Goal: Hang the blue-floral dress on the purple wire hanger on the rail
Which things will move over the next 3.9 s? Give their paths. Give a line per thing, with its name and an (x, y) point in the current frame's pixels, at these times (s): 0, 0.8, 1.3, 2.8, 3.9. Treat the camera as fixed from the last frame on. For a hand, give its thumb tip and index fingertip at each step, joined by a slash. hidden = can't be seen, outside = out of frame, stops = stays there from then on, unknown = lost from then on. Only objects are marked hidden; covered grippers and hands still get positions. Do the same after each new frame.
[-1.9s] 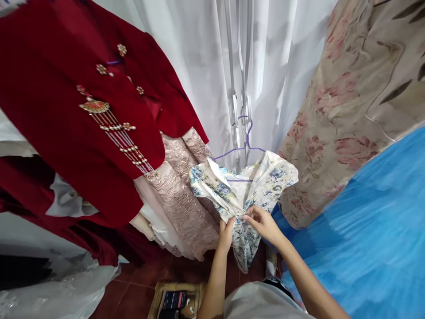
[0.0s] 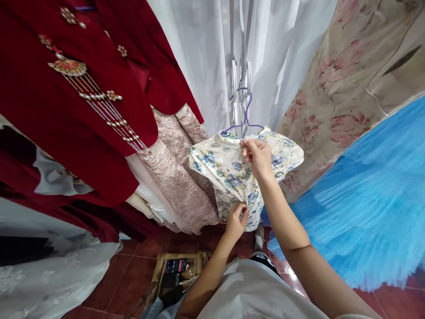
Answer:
blue-floral white dress: (242, 177) (239, 174) (230, 170) (258, 192) (224, 187)
purple wire hanger: (245, 127) (245, 127) (245, 127) (245, 127) (257, 137)
left hand: (247, 209)/(249, 212) (235, 136)/(238, 138) (174, 127)/(174, 132) (220, 180)/(223, 178) (224, 126)/(234, 136)
right hand: (245, 137)/(243, 148) (237, 146)/(240, 155) (229, 188)/(234, 193) (289, 155)/(285, 158) (256, 172)/(253, 179)

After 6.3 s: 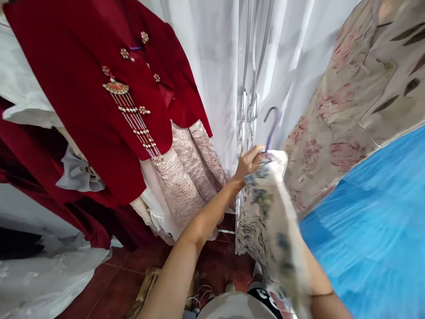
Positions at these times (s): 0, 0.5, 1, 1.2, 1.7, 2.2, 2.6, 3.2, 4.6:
blue-floral white dress: (269, 217) (245, 203) (237, 198) (234, 191) (237, 190) (245, 190) (246, 190) (248, 189) (232, 242)
purple wire hanger: (270, 142) (257, 142) (243, 143) stops

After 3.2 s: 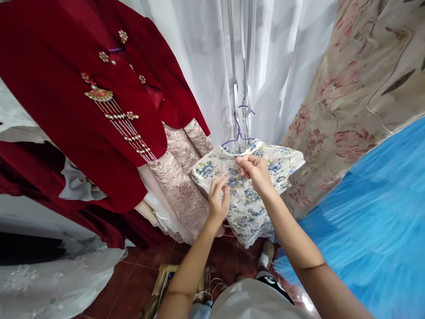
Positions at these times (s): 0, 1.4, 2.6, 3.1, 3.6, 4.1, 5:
blue-floral white dress: (246, 191) (235, 243) (236, 192) (244, 193) (245, 186) (245, 186) (232, 221)
left hand: (229, 189)/(232, 179) (236, 211)/(239, 217) (215, 196)/(213, 201) (193, 179)/(194, 183) (203, 138)/(206, 130) (202, 148)/(205, 146) unknown
right hand: (237, 158)/(239, 168) (236, 215)/(235, 227) (247, 150)/(250, 157) (259, 153)/(262, 155) (260, 159)/(259, 158) (295, 156)/(289, 165) (240, 312)/(222, 254)

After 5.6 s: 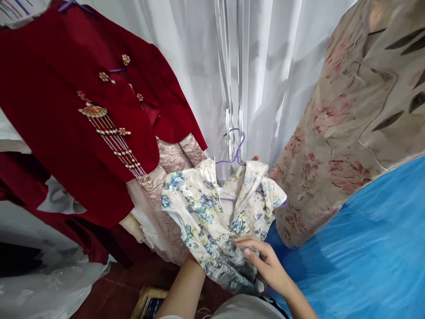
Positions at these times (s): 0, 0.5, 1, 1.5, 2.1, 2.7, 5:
blue-floral white dress: (222, 222) (231, 209) (227, 214) (238, 208) (234, 213) (236, 213) (253, 211)
right hand: (245, 251)/(235, 248) (231, 220)/(234, 221) (228, 228)/(231, 234) (233, 224)/(234, 226) (238, 174)/(242, 178) (233, 190)/(238, 197) (286, 168)/(283, 170)

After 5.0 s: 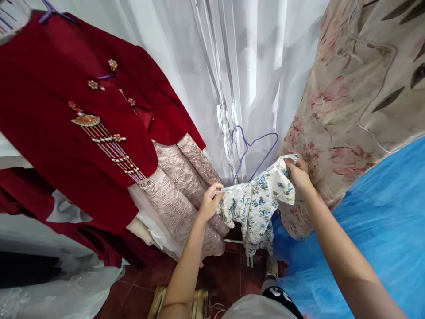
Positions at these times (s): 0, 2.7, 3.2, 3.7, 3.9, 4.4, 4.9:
blue-floral white dress: (255, 206) (222, 254) (250, 216) (234, 215) (238, 212) (239, 203) (235, 206)
purple wire hanger: (251, 154) hidden hidden (228, 161) stops
right hand: (286, 160)/(283, 161) (173, 316)/(146, 297) (196, 214)/(172, 201) (248, 220)/(251, 214) (246, 211)/(251, 208) (238, 204)/(239, 208) (237, 217)/(240, 227)

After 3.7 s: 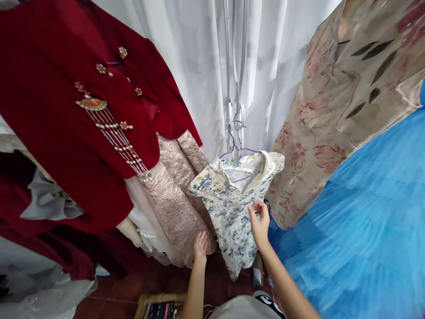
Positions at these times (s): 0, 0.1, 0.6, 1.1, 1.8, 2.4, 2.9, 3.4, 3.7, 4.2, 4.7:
blue-floral white dress: (235, 206) (236, 204) (237, 196) (236, 197) (236, 203) (244, 199) (237, 192) (232, 222) (242, 252) (263, 236) (240, 205)
left hand: (206, 236)/(207, 237) (210, 248)/(211, 248) (233, 214)/(235, 213) (237, 206)/(238, 212) (241, 220)/(242, 228) (238, 168)/(240, 172) (208, 145)/(210, 151) (193, 193)/(196, 201) (239, 218)/(240, 211) (228, 223)/(230, 229) (193, 204)/(196, 206)
right hand: (248, 208)/(250, 204) (244, 203)/(248, 200) (236, 197)/(236, 201) (239, 205)/(241, 214) (238, 167)/(238, 172) (242, 177)/(245, 184) (238, 194)/(242, 201) (228, 221)/(228, 214) (236, 232)/(237, 232) (291, 189)/(295, 193) (257, 163)/(254, 163)

